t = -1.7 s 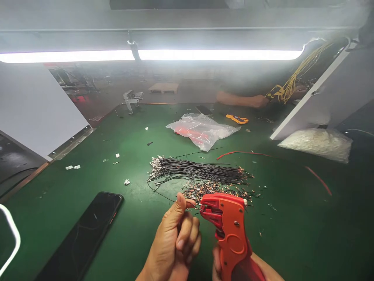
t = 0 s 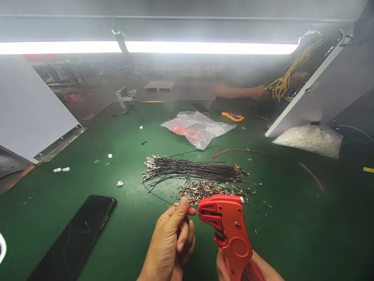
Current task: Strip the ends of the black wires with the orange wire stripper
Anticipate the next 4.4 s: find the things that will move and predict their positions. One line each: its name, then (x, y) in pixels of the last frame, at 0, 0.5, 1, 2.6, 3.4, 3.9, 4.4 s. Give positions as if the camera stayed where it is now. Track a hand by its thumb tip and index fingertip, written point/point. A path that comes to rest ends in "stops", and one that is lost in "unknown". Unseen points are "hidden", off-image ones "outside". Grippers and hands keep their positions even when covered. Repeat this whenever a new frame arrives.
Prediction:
orange wire stripper: hidden hidden (254, 212) (245, 209) (244, 209) (239, 232) (234, 236)
black wire: (162, 199) (161, 199) (150, 198) hidden hidden (186, 263) (202, 278)
left hand: (186, 195)/(194, 217) (184, 195)/(193, 214) (181, 196)/(186, 207) unknown

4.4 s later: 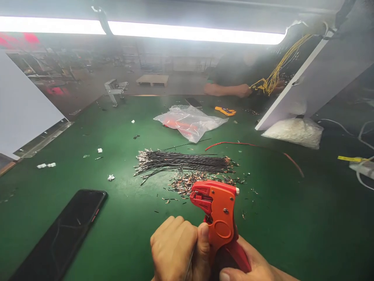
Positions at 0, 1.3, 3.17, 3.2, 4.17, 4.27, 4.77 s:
orange wire stripper: (221, 219) (223, 217) (234, 192) (234, 191) (240, 190) (246, 187) (253, 181)
black wire: (191, 258) (207, 255) (187, 230) (187, 230) (199, 194) stops
left hand: (196, 227)/(199, 257) (210, 232)/(201, 259) (210, 216)/(205, 237) (208, 215)/(204, 232) unknown
right hand: (226, 280)/(212, 266) (221, 263)/(224, 261) (228, 228)/(220, 219) (228, 226)/(220, 216) (236, 212)/(227, 210) (238, 204)/(230, 203) (241, 196)/(235, 196)

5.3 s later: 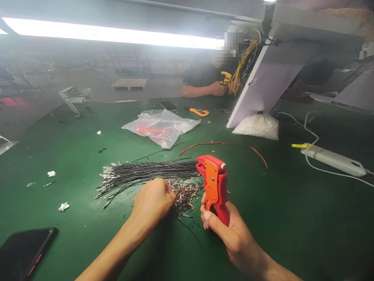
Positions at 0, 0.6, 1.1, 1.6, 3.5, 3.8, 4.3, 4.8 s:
orange wire stripper: (214, 187) (219, 188) (220, 188) (218, 187) (209, 204) (205, 216) (202, 216) (201, 212)
short wire offcut: hidden (195, 210) (201, 217) (203, 220) hidden hidden hidden hidden
left hand: (170, 195)/(171, 198) (194, 203)/(191, 208) (203, 216)/(203, 222) (201, 217)/(201, 219) unknown
right hand: (204, 207)/(201, 205) (207, 218)/(202, 208) (207, 215)/(205, 208) (206, 213)/(201, 207) (212, 268)/(190, 230) (202, 276)/(179, 258) (193, 266)/(182, 256) (188, 243)/(193, 251)

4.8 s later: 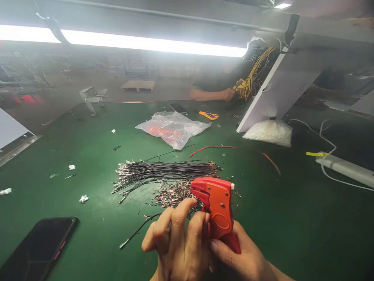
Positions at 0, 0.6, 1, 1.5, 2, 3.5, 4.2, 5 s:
orange wire stripper: (219, 212) (215, 212) (216, 210) (217, 210) (217, 204) (230, 194) (230, 197) (226, 201)
black wire: (152, 217) (152, 217) (152, 217) (152, 217) (152, 217) (152, 217) (152, 217) (199, 223)
left hand: (200, 219)/(202, 219) (197, 217)/(202, 218) (195, 215)/(201, 213) (197, 216)/(204, 215) (181, 201)/(188, 200) (179, 206)/(184, 209) (186, 209)/(194, 214) (190, 211)/(192, 219)
right hand: (209, 241)/(211, 250) (211, 236)/(214, 251) (213, 241)/(198, 241) (211, 235)/(206, 248) (227, 220)/(204, 229) (235, 212)/(216, 217) (223, 222)/(210, 215) (217, 227)/(207, 222)

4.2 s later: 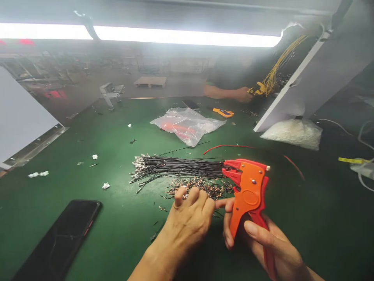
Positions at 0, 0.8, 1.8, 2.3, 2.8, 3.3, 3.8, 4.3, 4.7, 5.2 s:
orange wire stripper: (250, 197) (245, 201) hidden hidden (236, 198) (232, 207) stops
black wire: (155, 235) (217, 219) (159, 207) (168, 210) (166, 206) (152, 179) (148, 180) (154, 182) (155, 182) (158, 188)
left hand: (202, 204)/(210, 210) (206, 207)/(207, 214) (219, 221)/(208, 230) (218, 203)/(217, 211) (207, 195)/(208, 201) (178, 177)/(182, 180) (171, 174)/(173, 174) (181, 179)/(184, 180) (182, 180)/(185, 181) (189, 183)/(193, 186)
right hand: (243, 221)/(227, 212) (235, 225)/(223, 219) unknown

